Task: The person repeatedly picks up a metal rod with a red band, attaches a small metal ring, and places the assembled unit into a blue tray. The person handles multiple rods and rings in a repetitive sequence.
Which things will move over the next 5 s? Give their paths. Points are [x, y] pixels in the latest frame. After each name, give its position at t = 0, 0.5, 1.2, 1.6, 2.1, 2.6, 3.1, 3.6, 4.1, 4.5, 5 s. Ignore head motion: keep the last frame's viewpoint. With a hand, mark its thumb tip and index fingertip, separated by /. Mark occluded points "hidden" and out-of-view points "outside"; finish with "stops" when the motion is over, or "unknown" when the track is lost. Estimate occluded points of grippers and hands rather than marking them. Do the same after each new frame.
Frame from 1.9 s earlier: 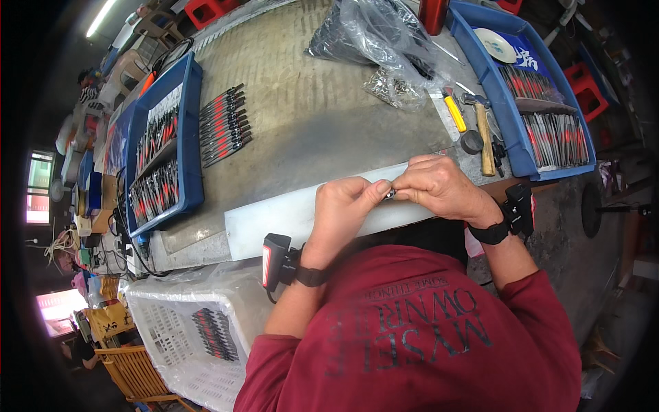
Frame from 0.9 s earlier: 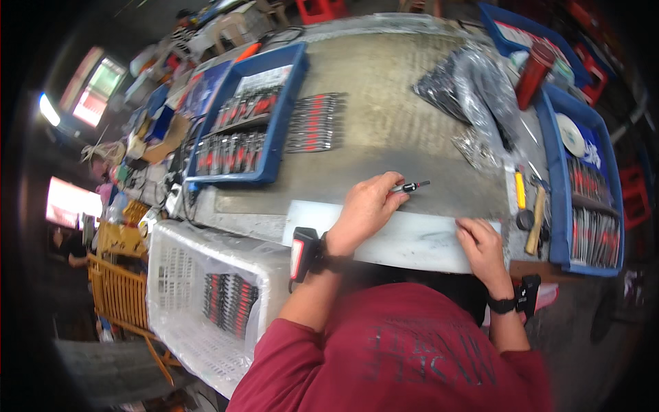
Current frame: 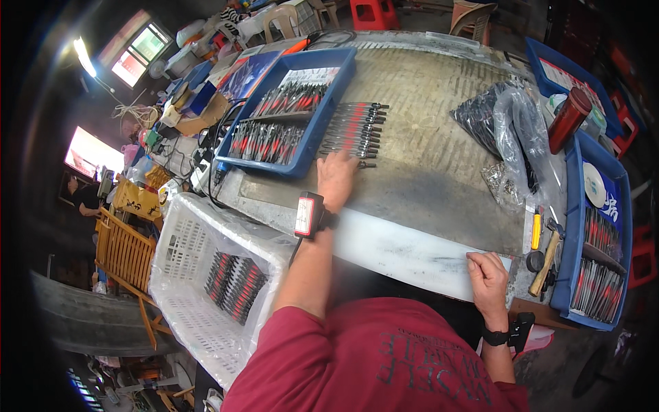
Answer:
metal rod with red band: hidden hidden hidden hidden hidden hidden hidden hidden hidden [477, 238] [442, 236]
left hand: [354, 169]/[355, 163] [350, 164]/[353, 159] [324, 119]/[321, 113] [285, 140]/[284, 140] [292, 145]/[288, 148] [295, 149]/[291, 149] [291, 125]/[289, 125] [432, 148]/[436, 146] [477, 251]/[480, 247] [476, 242]/[478, 245] [440, 220]/[442, 223]
right hand: [472, 264]/[471, 256] [474, 264]/[473, 256] [478, 261]/[476, 255] [479, 261]/[477, 255] [479, 260]/[477, 255] [479, 260]/[477, 255] [479, 259]/[477, 254] [503, 243]/[501, 235] [479, 260]/[480, 264] [477, 259]/[474, 260] [573, 253]/[575, 248]

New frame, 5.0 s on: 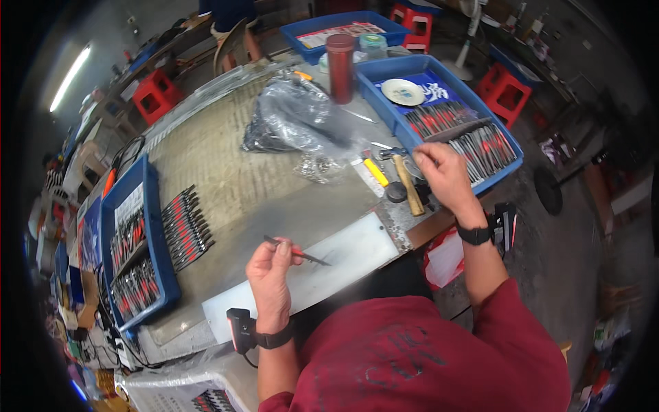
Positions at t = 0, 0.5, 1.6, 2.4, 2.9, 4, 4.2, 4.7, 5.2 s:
metal rod with red band: [297, 252] [307, 257] [304, 258] [326, 250] [322, 261] [335, 258] [336, 258] [337, 259] [345, 264]
metal rod with red band: hidden hidden hidden [339, 261] [330, 271] [342, 269] [343, 269] [343, 269] [345, 264]
left hand: [283, 243]/[288, 243] [295, 247]/[298, 248] [293, 248]/[298, 249] [320, 247]/[328, 252] [313, 251]/[317, 256] [329, 249]/[336, 253] [330, 249]/[336, 254] [332, 248]/[338, 256] [348, 271]/[343, 272]
right hand: [419, 157]/[419, 151] [459, 169]/[458, 168] [461, 162]/[461, 159] [343, 264]/[342, 259] [332, 269]/[337, 270] [341, 265]/[340, 264] [342, 265]/[340, 265] [341, 266]/[339, 266] [348, 255]/[348, 254]

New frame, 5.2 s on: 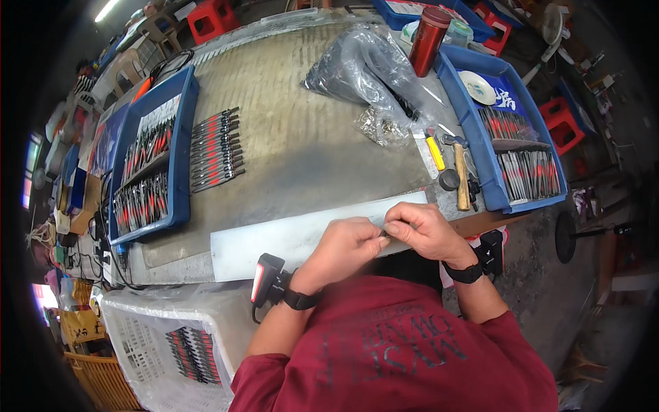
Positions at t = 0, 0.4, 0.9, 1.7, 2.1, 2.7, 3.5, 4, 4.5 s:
metal rod with red band: [383, 235] [381, 215] [359, 202] [358, 205] [359, 204] [352, 204] [356, 207] [360, 205] [356, 199]
metal rod with red band: [383, 235] [381, 215] [359, 203] [361, 208] [361, 207] [354, 207] [358, 210] [362, 208] [359, 201]
left hand: [383, 243]/[376, 242] [385, 222]/[382, 216] [356, 209]/[356, 200] [356, 213]/[351, 206] [357, 212]/[354, 206] [349, 212]/[346, 205] [355, 212]/[352, 206] [360, 213]/[354, 208] [355, 207]/[349, 200]
right hand: [390, 226]/[390, 225] [389, 205]/[391, 207] [375, 184]/[381, 193] [448, 261]/[455, 268] [529, 211]/[529, 210] [395, 91]/[393, 80] [393, 102]/[403, 100] [410, 95]/[415, 97] [399, 121]/[390, 115]

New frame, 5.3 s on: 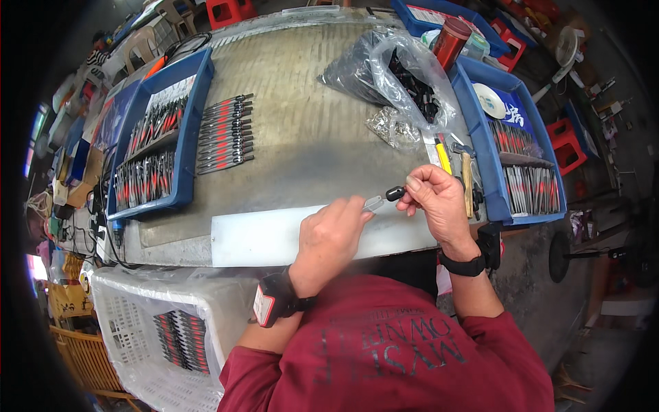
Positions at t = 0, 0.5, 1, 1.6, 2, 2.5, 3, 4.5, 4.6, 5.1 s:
metal rod with red band: [369, 205] [373, 208] [372, 210] [372, 216] [377, 222] [379, 222] [380, 219] [375, 209] [370, 207] [363, 210]
metal rod with red band: [371, 208] [374, 211] [373, 213] [373, 218] [377, 223] [379, 223] [380, 220] [375, 210] [370, 208] [363, 211]
small black end cap: [395, 194] [395, 199] [388, 204] [385, 212] [386, 219] [388, 219] [389, 218] [384, 207] [380, 204] [373, 207]
left hand: [365, 214]/[361, 204] [368, 219]/[365, 207] [370, 221]/[362, 212] [375, 225]/[368, 213] [373, 232]/[372, 216] [375, 232]/[373, 217] [376, 230]/[374, 216] [373, 220]/[368, 210] [370, 217]/[364, 210] [364, 218]/[357, 214]
right hand: [409, 178]/[405, 180] [408, 185]/[405, 189] [399, 191]/[396, 197] [395, 216]/[392, 201] [393, 224]/[392, 212] [396, 222]/[393, 211] [399, 218]/[397, 208] [404, 205]/[399, 191] [410, 191]/[407, 179] [415, 139]/[416, 134]

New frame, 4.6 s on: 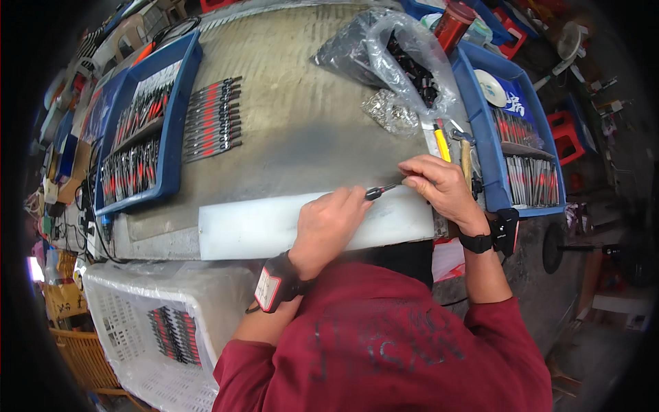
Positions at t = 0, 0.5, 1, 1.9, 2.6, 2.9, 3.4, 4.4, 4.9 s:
right hand: [408, 179]/[404, 166] [413, 124]/[413, 119] [402, 116]/[403, 117] [399, 130]/[400, 136] [380, 190]/[382, 188] [378, 191]/[381, 188] [377, 192]/[381, 190] [404, 115]/[405, 117] [402, 113]/[403, 114]

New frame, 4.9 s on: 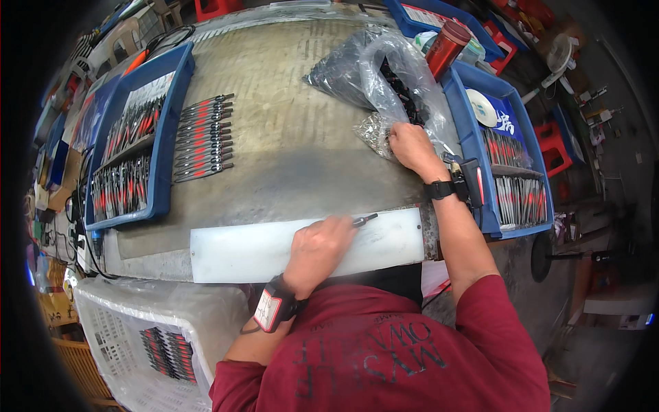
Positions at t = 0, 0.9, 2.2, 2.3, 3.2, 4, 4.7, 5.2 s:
right hand: [393, 135]/[394, 135] [381, 190]/[379, 191] [372, 218]/[373, 214] [371, 219]/[372, 214] [374, 221]/[374, 219] [370, 215]/[369, 207] [364, 215]/[359, 211] [367, 209]/[361, 208]

